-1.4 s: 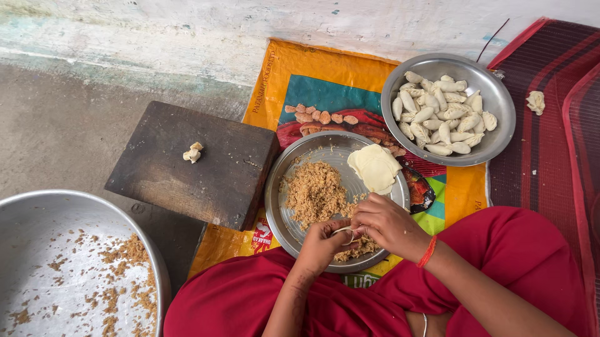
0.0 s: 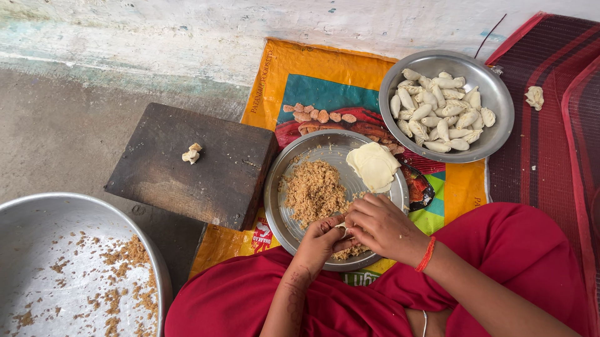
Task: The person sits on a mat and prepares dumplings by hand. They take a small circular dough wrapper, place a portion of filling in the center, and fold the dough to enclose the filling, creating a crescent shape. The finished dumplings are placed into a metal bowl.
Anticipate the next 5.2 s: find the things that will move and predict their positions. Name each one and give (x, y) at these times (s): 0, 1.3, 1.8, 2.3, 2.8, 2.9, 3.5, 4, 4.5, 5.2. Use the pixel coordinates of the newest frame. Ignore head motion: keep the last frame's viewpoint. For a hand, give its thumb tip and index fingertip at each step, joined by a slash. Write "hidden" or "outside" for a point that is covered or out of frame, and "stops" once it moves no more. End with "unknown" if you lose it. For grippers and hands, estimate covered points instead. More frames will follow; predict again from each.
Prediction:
white dough dumpling: (343, 227) (341, 230) (337, 232) hidden hidden hidden hidden (472, 107) stops
round dough wrapper / dumpling: (375, 166) (375, 166) (375, 166) (375, 166) (375, 166) (375, 166) (375, 166) (375, 166) (356, 166) (362, 170)
left hand: (345, 228)/(357, 220) (331, 223)/(349, 221) (325, 210)/(350, 218) (309, 205)/(338, 211) (297, 204)/(343, 210) (298, 202)/(348, 212) (289, 197)/(324, 195) (290, 198)/(322, 197) (291, 199)/(321, 197) (295, 201)/(321, 199)
right hand: (350, 232)/(353, 226) (350, 237)/(347, 222) (346, 240)/(344, 228) (343, 244)/(345, 234) (333, 238)/(333, 230) (331, 238)/(331, 232) (439, 119)/(437, 121) (369, 175)/(363, 164) (361, 176)/(358, 174) (390, 178)/(389, 176)

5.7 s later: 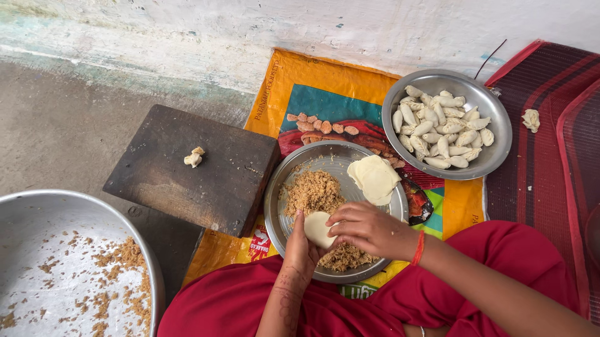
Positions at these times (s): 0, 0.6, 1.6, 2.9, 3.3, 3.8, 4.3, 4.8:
round dough wrapper / dumpling: (320, 229) (311, 223) (317, 222) (333, 227) (331, 224) (333, 227) (328, 226) (338, 226)
left hand: (298, 212)/(324, 216) (305, 214)/(309, 211) (305, 216)/(309, 213) (320, 217)/(334, 217) (325, 218)/(335, 214) (324, 217)/(336, 215) (317, 215)/(336, 216) (333, 223)/(342, 218)
right hand: (343, 235)/(335, 228) (333, 256)/(332, 234) (348, 234)/(339, 226) (346, 215)/(339, 209) (346, 226)/(347, 220) (343, 223)/(342, 218) (336, 227)/(331, 224) (359, 233)/(352, 223)

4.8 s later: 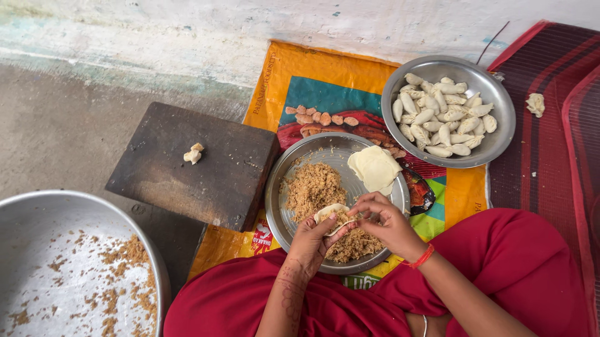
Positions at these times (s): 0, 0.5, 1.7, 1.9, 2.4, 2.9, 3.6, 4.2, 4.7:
round dough wrapper / dumpling: (334, 219) (334, 216) (342, 224) (343, 229) (339, 224) (342, 227) (342, 228) (349, 226) (349, 227)
left hand: (332, 216)/(341, 211) (335, 214)/(342, 208) (347, 220)/(349, 210) (349, 225)/(349, 214) (341, 220)/(348, 213) (340, 222)/(349, 213) (346, 227)/(354, 215) (345, 228)/(350, 209) (342, 227)/(340, 203)

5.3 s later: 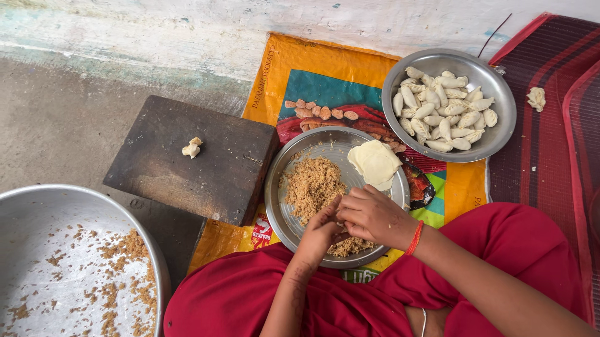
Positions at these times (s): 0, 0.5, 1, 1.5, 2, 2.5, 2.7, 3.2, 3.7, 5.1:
round dough wrapper / dumpling: (341, 225) (337, 223) (325, 208) (322, 215) (323, 214) (323, 215) (325, 217) (325, 217) (316, 212) (479, 87)
left hand: (339, 226)/(340, 197) (326, 210)/(336, 195) (310, 200)/(332, 214) (310, 198)/(329, 210) (310, 201)/(328, 211) (311, 201)/(330, 210) (311, 199)/(333, 213) (305, 197)/(334, 213) (290, 193)/(324, 205) (311, 201)/(319, 190)
right hand: (347, 229)/(343, 220) (345, 225)/(344, 217) (332, 216)/(334, 208) (327, 218)/(332, 211) (327, 217)/(325, 209) (326, 217)/(328, 214) (329, 217)/(331, 207) (343, 205)/(333, 203) (322, 227)/(328, 210) (425, 149)/(415, 129)

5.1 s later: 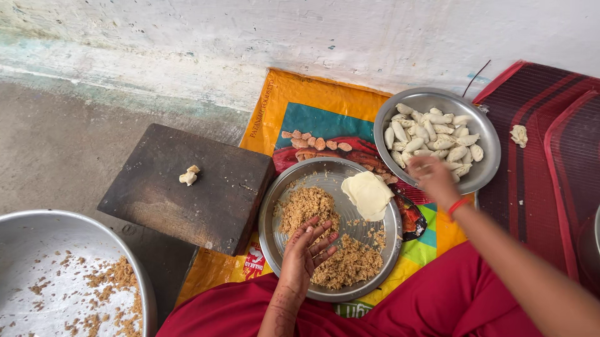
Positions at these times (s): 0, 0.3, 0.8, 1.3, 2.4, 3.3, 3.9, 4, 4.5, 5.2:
round dough wrapper: (369, 195) (369, 195) (369, 195) (359, 196) (306, 242) (324, 241) (324, 252) (323, 253) (320, 250) (326, 247)
left hand: (309, 228)/(317, 218) (309, 231)/(318, 220) (310, 230)/(320, 219) (310, 229)/(319, 219) (307, 227)/(309, 220) (328, 237)/(331, 224) (311, 232)/(327, 235) (314, 231)/(329, 237) (318, 236)/(329, 238) (319, 234)/(327, 231)
right hand: (419, 178)/(410, 160) (375, 197)/(365, 184) (364, 194)/(360, 184) (370, 194)/(366, 193) (343, 264)/(345, 238) (345, 256)/(342, 249) (339, 245)/(332, 234) (334, 257)/(324, 244) (338, 258)/(325, 250) (354, 247)/(352, 242)

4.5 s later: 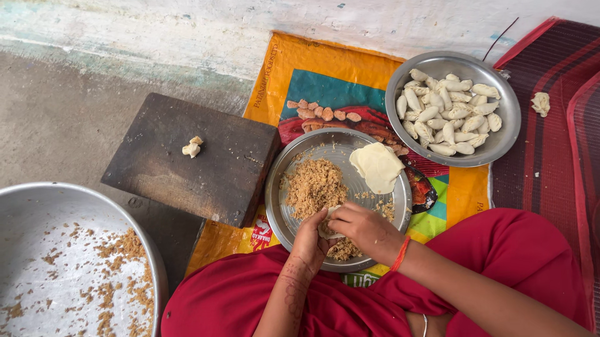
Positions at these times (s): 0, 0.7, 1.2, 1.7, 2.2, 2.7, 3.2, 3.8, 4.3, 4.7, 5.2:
round dough wrapper: (330, 224) (333, 218) (336, 220) (337, 223) (340, 229) (340, 227) (342, 230) (341, 228) (343, 226) stops
left hand: (322, 210)/(334, 212) (324, 208)/(332, 206) (336, 213)/(345, 209) (341, 215)/(346, 212) (336, 218)/(344, 216) (344, 222)/(350, 214) (340, 217)/(349, 209) (346, 228)/(354, 223) (341, 221)/(351, 212) (347, 224)/(357, 219) (345, 225)/(356, 212)
right hand: (344, 232)/(331, 224) (360, 221)/(358, 216) (357, 221)/(352, 217) (352, 218)/(352, 217) (353, 225)/(353, 219) (356, 226)/(359, 221) (358, 224)/(359, 220) (354, 228)/(355, 221) stops

